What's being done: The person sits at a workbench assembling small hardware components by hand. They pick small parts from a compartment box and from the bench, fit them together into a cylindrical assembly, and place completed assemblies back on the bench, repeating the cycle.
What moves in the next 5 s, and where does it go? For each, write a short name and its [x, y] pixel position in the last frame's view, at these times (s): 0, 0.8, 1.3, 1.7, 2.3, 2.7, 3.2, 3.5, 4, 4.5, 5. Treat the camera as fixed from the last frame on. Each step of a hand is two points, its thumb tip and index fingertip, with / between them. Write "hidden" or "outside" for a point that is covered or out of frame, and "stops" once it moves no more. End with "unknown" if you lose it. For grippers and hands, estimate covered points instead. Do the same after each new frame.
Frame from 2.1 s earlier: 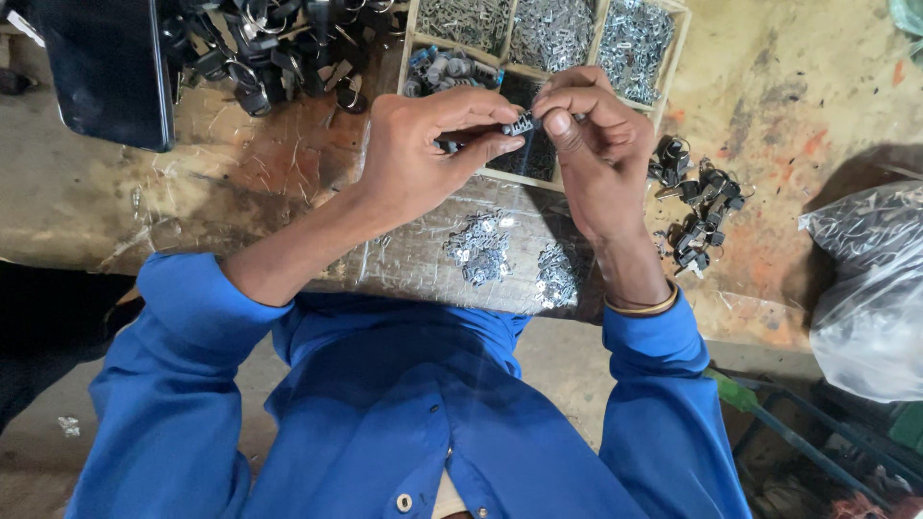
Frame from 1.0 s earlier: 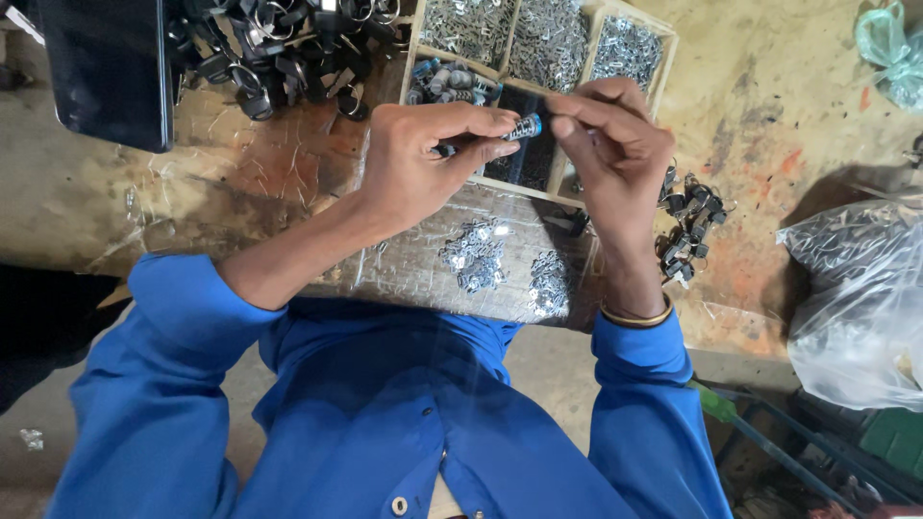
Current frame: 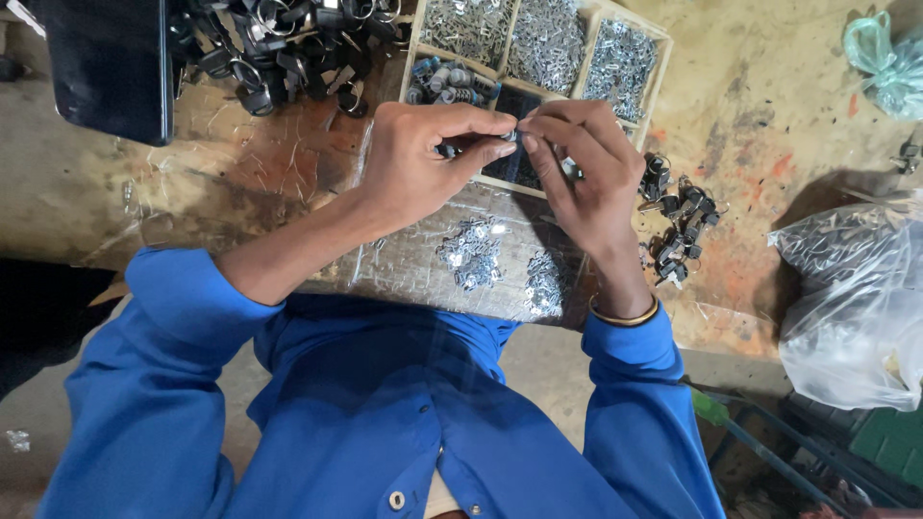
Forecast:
right hand: [529, 137]/[532, 124] [537, 138]/[533, 114] [545, 133]/[550, 118] [549, 130]/[554, 119] [523, 147]/[523, 131] [535, 145]/[538, 133] [540, 138]/[542, 123] [537, 137]/[540, 125] [528, 140]/[531, 126] [545, 128]/[551, 103] [579, 228]/[590, 218]

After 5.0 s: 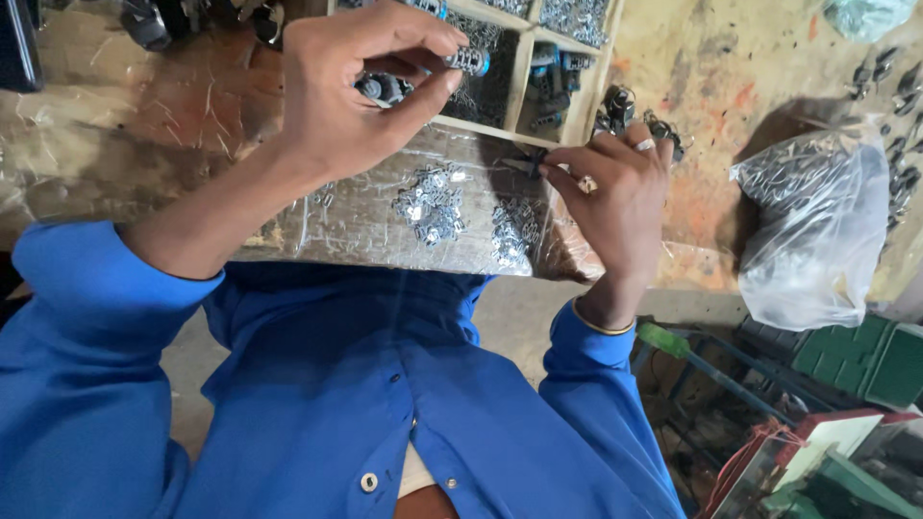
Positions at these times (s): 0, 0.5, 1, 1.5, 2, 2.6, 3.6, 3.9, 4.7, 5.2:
lock cylinder with blue cap: [467, 61] [408, 145] [303, 231] [389, 255] [393, 256] [388, 255] [393, 252] [394, 253] [371, 245] [374, 244]
left hand: [447, 67]/[445, 49] [394, 151]/[388, 118] [297, 243]/[281, 222] [387, 266]/[383, 244] [388, 267]/[385, 255] [385, 270]/[379, 248] [392, 265]/[384, 240] [394, 266]/[388, 241] [365, 262]/[357, 243] [372, 261]/[364, 238]
right hand: [544, 172]/[555, 161] [480, 201]/[481, 184] [351, 274]/[353, 236] [419, 260]/[429, 238] [410, 275]/[410, 260] [416, 282]/[432, 251] [426, 259]/[436, 249] [421, 262]/[419, 248] [425, 270]/[427, 263] [399, 250]/[404, 247]

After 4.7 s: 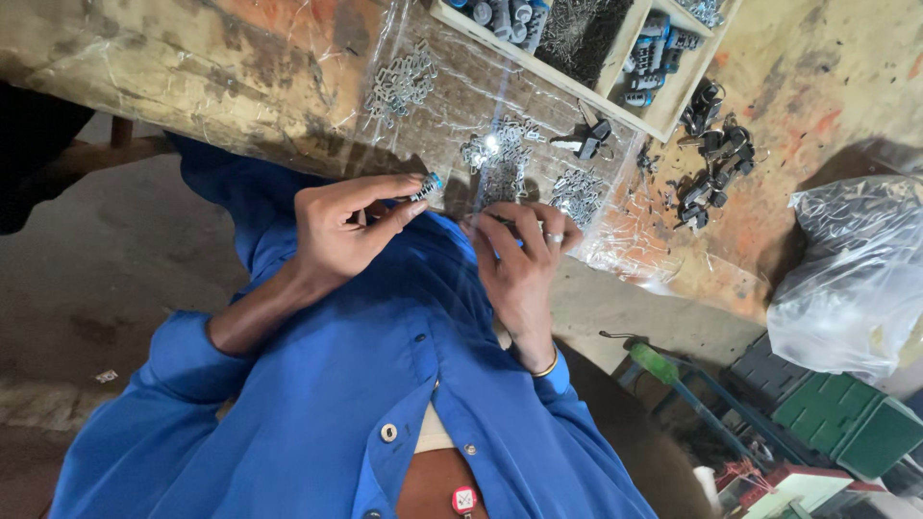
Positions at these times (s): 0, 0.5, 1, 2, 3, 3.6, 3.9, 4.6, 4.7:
lock cylinder with blue cap: [425, 187] [429, 187] [423, 185] [456, 202] [452, 208] [456, 206] [459, 205] [466, 208] [466, 209]
left hand: [415, 204]/[413, 182] [422, 205]/[421, 178] [412, 202]/[410, 180] [446, 219]/[446, 195] [442, 226]/[445, 201] [448, 224]/[448, 197] [441, 223]/[448, 200] [441, 226]/[454, 206] [441, 228]/[455, 209]
right hand: [470, 227]/[477, 218] [453, 199]/[461, 196] [432, 201]/[439, 180] [481, 217]/[495, 199] [470, 237]/[500, 207] [477, 227]/[475, 213] [463, 221]/[484, 198] [465, 229]/[487, 215] [464, 234]/[480, 223]

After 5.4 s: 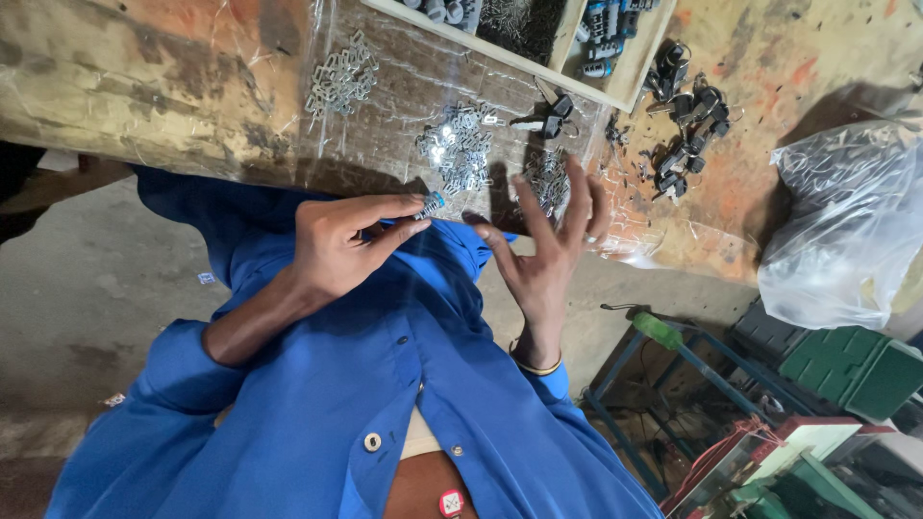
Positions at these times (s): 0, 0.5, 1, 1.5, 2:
black-headed keys on a ring: [551, 117] [551, 117] [551, 117] [560, 114] [526, 187]
left hand: [418, 226]/[417, 200] [422, 222]/[417, 198] [414, 224]/[421, 213] [430, 230]/[434, 203] [434, 204]/[435, 182]
right hand: [474, 228]/[511, 188] [454, 227]/[454, 209] [431, 228]/[452, 199] [541, 136]/[569, 105] [515, 196]/[528, 174]

